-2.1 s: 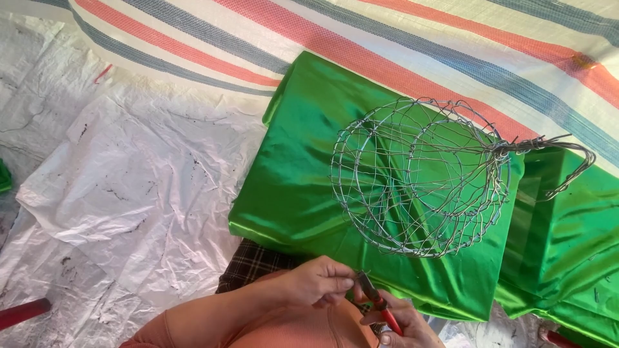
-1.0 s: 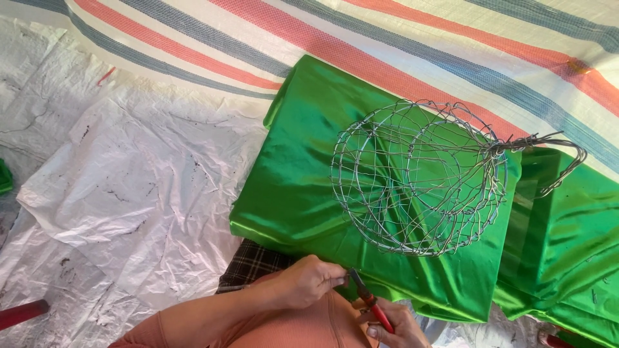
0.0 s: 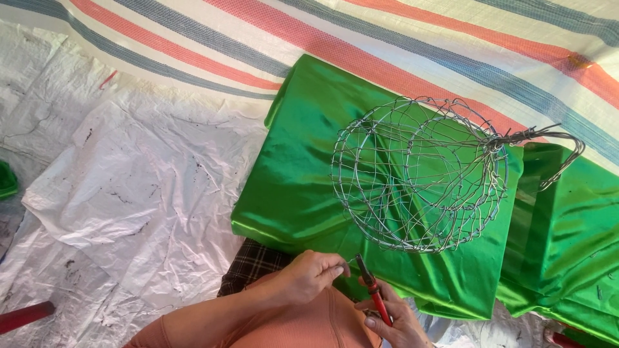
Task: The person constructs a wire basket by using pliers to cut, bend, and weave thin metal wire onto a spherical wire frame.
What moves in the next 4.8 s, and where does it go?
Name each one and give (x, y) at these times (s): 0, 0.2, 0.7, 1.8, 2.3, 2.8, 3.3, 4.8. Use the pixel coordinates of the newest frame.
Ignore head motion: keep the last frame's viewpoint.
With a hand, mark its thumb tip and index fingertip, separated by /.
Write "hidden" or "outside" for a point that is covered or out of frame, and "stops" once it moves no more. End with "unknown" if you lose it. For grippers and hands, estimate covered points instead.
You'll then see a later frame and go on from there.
thin metal wire strand: (349, 261) (349, 264) (345, 261) (351, 254) (354, 275) (349, 261) (350, 252) (345, 250)
left hand: (344, 270)/(348, 281) (343, 272)/(345, 284) (329, 265)/(340, 259) (345, 259)/(352, 268) (347, 282)/(347, 294) (346, 267)/(356, 272) (344, 261)/(351, 258) (343, 259)/(347, 258)
right hand: (362, 319)/(354, 312) (363, 321)/(353, 311) (360, 320)/(353, 317) (355, 315)/(352, 294) (368, 306)/(385, 294) (364, 309)/(369, 288) (375, 311)/(370, 291) (373, 311)/(364, 298)

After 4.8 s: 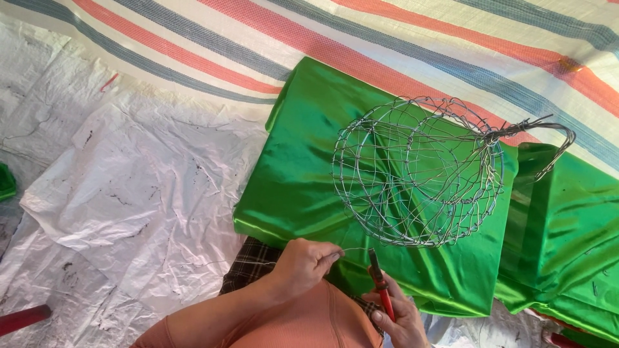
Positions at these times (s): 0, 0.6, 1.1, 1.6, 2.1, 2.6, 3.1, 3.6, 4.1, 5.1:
red-handled pliers: (380, 284) (373, 288) (377, 295) (375, 291) (382, 293) (381, 297) (383, 300) (413, 280) (404, 276) (409, 281)
thin metal wire strand: (343, 250) (357, 253) (354, 265) (352, 261) (355, 266) (357, 268) (361, 281) (347, 260) (338, 252) (340, 251)
left hand: (341, 258)/(345, 258) (356, 263)/(357, 256) (360, 274)/(360, 277) (355, 268)/(356, 270) (349, 272)/(357, 273) (350, 274)/(351, 285) (354, 284)/(352, 297) (334, 266)/(341, 274) (327, 257)/(331, 267) (335, 256)/(338, 267)
right hand: (371, 310)/(362, 299) (359, 314)/(356, 302) (363, 323)/(357, 306) (362, 306)/(368, 291) (378, 319)/(363, 309) (373, 325)/(363, 303) (371, 315)/(370, 300) (395, 295)/(394, 281) (396, 302)/(381, 288) (389, 300)/(388, 286)

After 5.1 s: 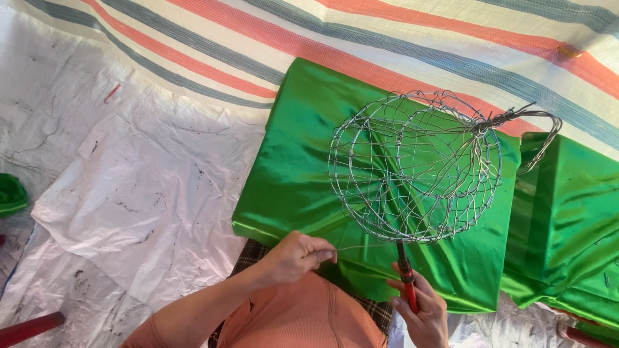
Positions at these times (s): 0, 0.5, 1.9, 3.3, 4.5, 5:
red-handled pliers: (406, 276) (403, 276) (455, 249) stops
thin metal wire strand: (339, 249) (338, 259) (329, 130) (297, 159) (323, 122) (339, 120)
left hand: (332, 255)/(336, 266) (332, 265)/(333, 279) (329, 151)/(346, 160) (257, 109)/(283, 140) outside/(266, 40) outside/(231, 54)
right hand: (391, 297)/(389, 283) (389, 295)/(390, 280) (318, 231)/(316, 241) (342, 216)/(329, 226) (367, 242)/(355, 230) (417, 205)/(415, 196)

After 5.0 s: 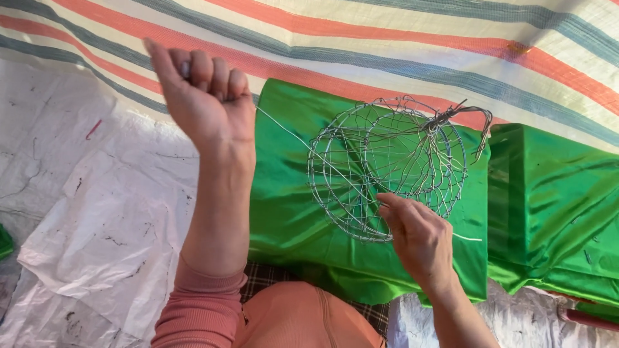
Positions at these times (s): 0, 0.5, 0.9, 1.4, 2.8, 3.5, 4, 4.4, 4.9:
red-handled pliers: (424, 246) (424, 246) hidden hidden (454, 277) (376, 248) (376, 249) (386, 247) (391, 249)
thin metal wire strand: (295, 137) (289, 148) (312, 144) (342, 213) (366, 208) (363, 211) (361, 216) (372, 215) (378, 217)
left hand: (151, 42)/(185, 88) (105, 76)/(153, 117) (123, 54)/(103, 40) (369, 228)/(381, 211) (366, 210)/(368, 207) (364, 214)/(364, 218) (365, 222)/(360, 232) (377, 219)/(368, 229) (382, 222)/(372, 230)
right hand: (383, 209)/(380, 200) (388, 198)/(400, 217) (411, 199)/(417, 210) (384, 221)/(390, 221) (430, 308)/(434, 267) (360, 277)/(359, 252) (361, 278)/(360, 254) (366, 282)/(371, 267) (370, 279)/(378, 271)

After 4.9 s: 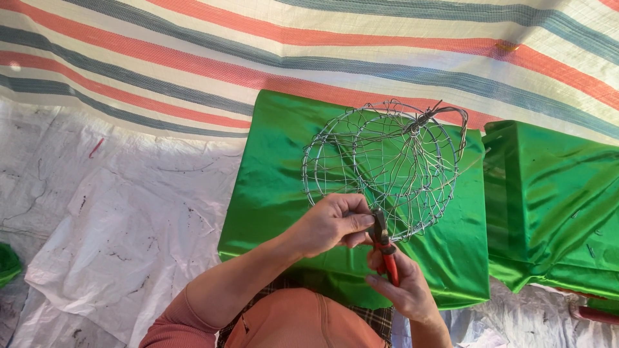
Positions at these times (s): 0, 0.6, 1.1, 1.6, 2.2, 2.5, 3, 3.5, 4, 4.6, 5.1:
red-handled pliers: (386, 247) (387, 244) (386, 244) (385, 245) (387, 248) (387, 253) (386, 251) (387, 252) (393, 251) (396, 242) (404, 242)
thin metal wire strand: (369, 216) (372, 215) (368, 209) (367, 211) (367, 213) (368, 219) (360, 218) (352, 214) (363, 214) (371, 204) (379, 202)
left hand: (372, 220)/(362, 228) (374, 219)/(366, 227) (374, 216)/(367, 216) (375, 217)/(367, 218) (373, 218)/(366, 219) (369, 225)/(368, 233) (366, 224)/(365, 224) (358, 216)/(358, 225) (372, 223)/(376, 222) (376, 210)/(377, 209) (379, 209)/(383, 201)
right hand: (366, 278)/(374, 269) (371, 266)/(378, 272) (367, 272)/(372, 268) (367, 272)/(369, 266) (370, 267)/(365, 257) (372, 284)/(365, 261) (372, 283)/(366, 269) (374, 283)/(369, 275) (382, 284)/(376, 277) (384, 271)/(373, 258) (385, 272)/(380, 246)

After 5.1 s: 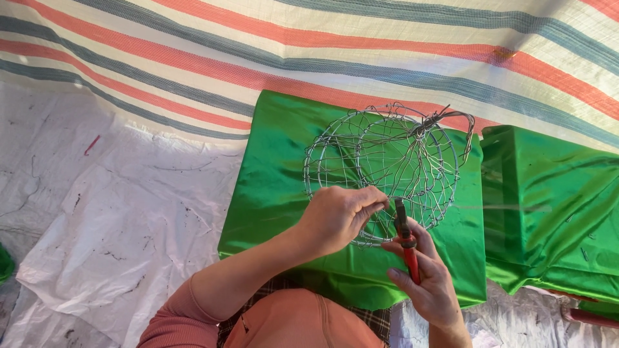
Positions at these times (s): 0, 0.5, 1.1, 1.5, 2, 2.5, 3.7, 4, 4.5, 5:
red-handled pliers: (406, 242) (402, 243) (400, 244) (401, 245) (402, 252) (407, 253) (407, 252) (407, 253) (401, 254) (410, 268)
thin metal wire strand: (383, 202) (383, 209) (382, 207) (380, 208) (378, 215) (379, 199) (381, 199) (381, 203) (383, 218) (390, 239)
left hand: (382, 208)/(387, 201) (384, 215)/(390, 229) (383, 216)/(391, 212) (382, 217)/(389, 213) (373, 228)/(381, 213) (371, 203)/(376, 196) (372, 207)/(381, 192) (372, 206)/(381, 198) (384, 222)/(386, 226) (384, 238)/(377, 258)
right hand: (387, 271)/(382, 246) (383, 275)/(377, 255) (384, 275)/(376, 269) (388, 271)/(379, 267) (390, 281)/(379, 276) (394, 289)/(380, 260) (391, 278)/(386, 249) (388, 278)/(387, 248) (381, 279)/(379, 246) (391, 291)/(384, 271)

